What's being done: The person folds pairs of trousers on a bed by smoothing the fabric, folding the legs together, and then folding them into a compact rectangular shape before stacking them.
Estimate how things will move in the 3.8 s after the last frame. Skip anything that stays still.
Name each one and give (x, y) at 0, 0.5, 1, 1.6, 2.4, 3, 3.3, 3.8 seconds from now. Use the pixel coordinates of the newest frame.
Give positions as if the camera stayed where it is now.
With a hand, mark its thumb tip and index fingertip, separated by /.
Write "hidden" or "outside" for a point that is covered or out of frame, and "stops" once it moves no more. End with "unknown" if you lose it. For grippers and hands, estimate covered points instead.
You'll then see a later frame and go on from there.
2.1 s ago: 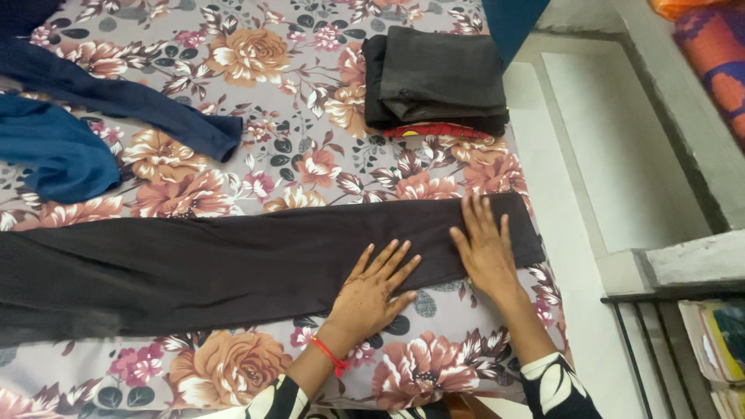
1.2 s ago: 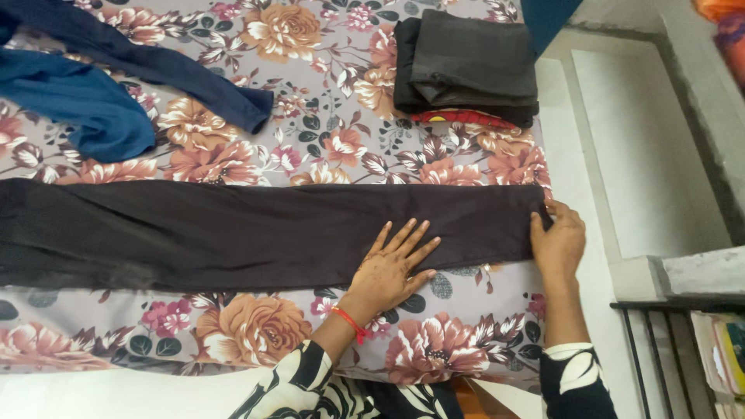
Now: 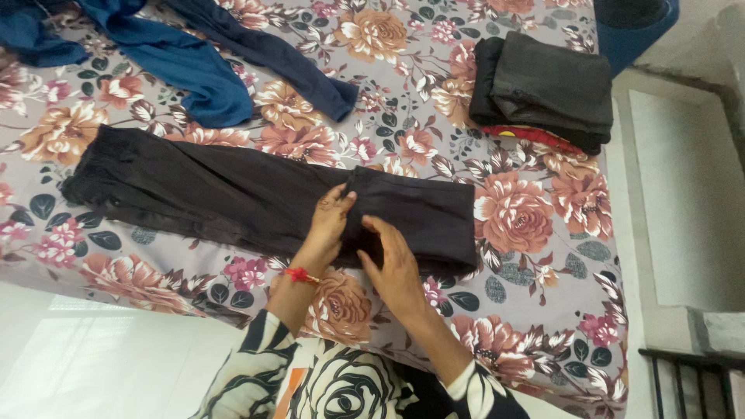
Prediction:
dark brown-black trousers: (274, 200) (270, 209) (265, 209) (258, 202) (259, 201) (260, 208) (274, 214) (297, 206)
left hand: (355, 194)/(360, 186) (347, 201)/(343, 191) (329, 202)/(323, 183) (311, 203)/(306, 182) (402, 232)/(395, 190) (352, 218)/(333, 180) (310, 217)/(291, 182) (197, 187)/(162, 159)
right hand: (363, 254)/(369, 220) (436, 263)/(468, 247) (446, 261)/(463, 251) (445, 271)/(439, 256) (458, 217)/(460, 196) (399, 215)/(429, 186) (347, 224)/(367, 182) (243, 228)/(243, 187)

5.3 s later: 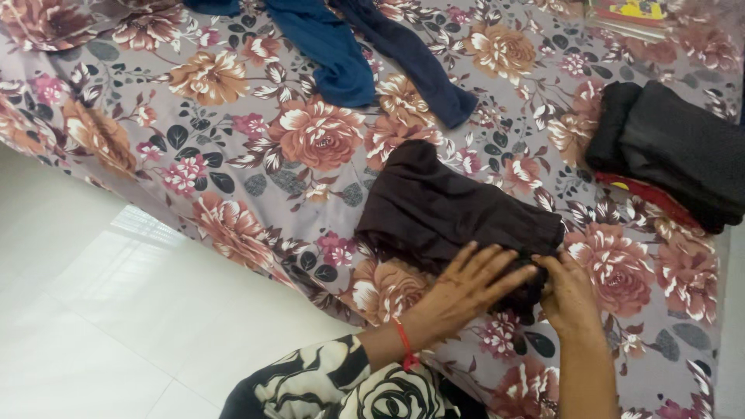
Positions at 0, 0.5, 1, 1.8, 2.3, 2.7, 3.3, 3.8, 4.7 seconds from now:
dark brown-black trousers: (456, 221) (465, 220) (473, 219) (453, 222) (477, 220) (467, 223) (463, 226) (458, 217) (460, 220)
left hand: (486, 294)/(528, 267) (408, 265)/(430, 230) (406, 249)/(410, 226) (433, 138)/(424, 131) (412, 154)/(408, 154) (408, 139)/(405, 138) (470, 174)/(472, 151) (524, 292)/(539, 257) (510, 318)/(529, 298)
right hand: (542, 259)/(541, 249) (534, 251)/(563, 232) (461, 282)/(460, 267) (455, 154)/(462, 163) (411, 200)/(423, 193) (375, 250)/(378, 240) (535, 208)/(543, 209) (541, 201)/(547, 211) (536, 227)/(559, 217)

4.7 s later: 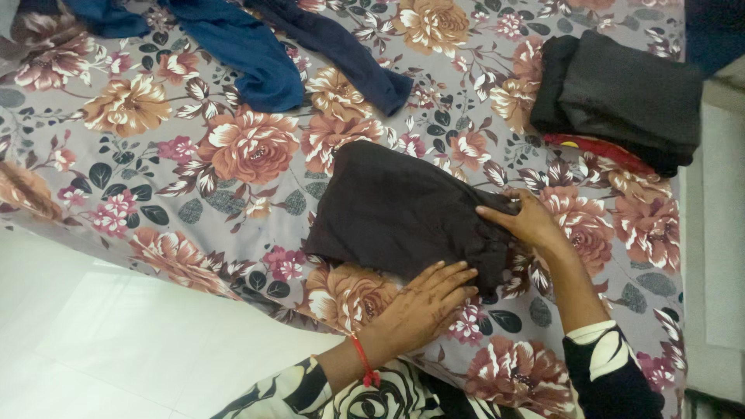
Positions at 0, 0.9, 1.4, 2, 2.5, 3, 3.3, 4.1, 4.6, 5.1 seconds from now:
dark brown-black trousers: (405, 216) (410, 214) (587, 205) (413, 209) (407, 198) (406, 197) (405, 197) (405, 213) (392, 210) (398, 212)
left hand: (459, 313)/(476, 290) (471, 303)/(484, 262) (578, 294)/(575, 240) (356, 227)/(305, 197) (481, 306)/(495, 283) (471, 305)/(480, 281) (463, 292)/(468, 269) (329, 183)/(315, 170) (314, 202)/(302, 196) (331, 164)/(309, 157)
right hand: (482, 211)/(506, 197) (492, 206)/(486, 199) (689, 156)/(640, 142) (466, 143)/(464, 134) (500, 195)/(498, 190) (502, 183)/(504, 183) (502, 179)/(498, 176) (401, 154)/(391, 133) (353, 135)/(346, 124) (482, 203)/(497, 189)

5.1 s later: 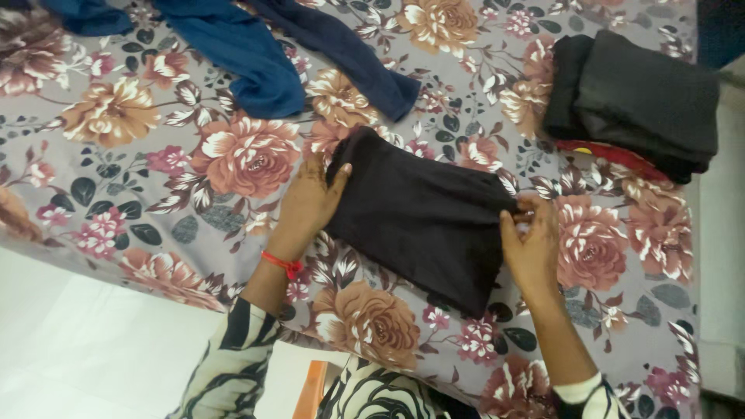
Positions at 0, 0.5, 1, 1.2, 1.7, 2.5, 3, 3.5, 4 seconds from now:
dark brown-black trousers: (417, 219) (419, 219) (442, 214) (512, 188) (695, 93) (664, 100) (638, 100) (635, 107) (635, 107)
left hand: (346, 168)/(321, 159) (361, 168)/(342, 170) (387, 168)/(354, 151) (439, 140)/(411, 117) (615, 37)/(573, 15) (615, 44)/(621, 17) (644, 108)/(618, 64) (631, 113)/(612, 71) (618, 111)/(606, 75)
right hand: (505, 211)/(521, 196) (486, 250)/(504, 243) (502, 236)/(530, 195) (582, 210)/(607, 168) outside (726, 103)/(744, 79) (669, 99)/(677, 85) (676, 102)/(681, 86) (671, 107)/(684, 98)

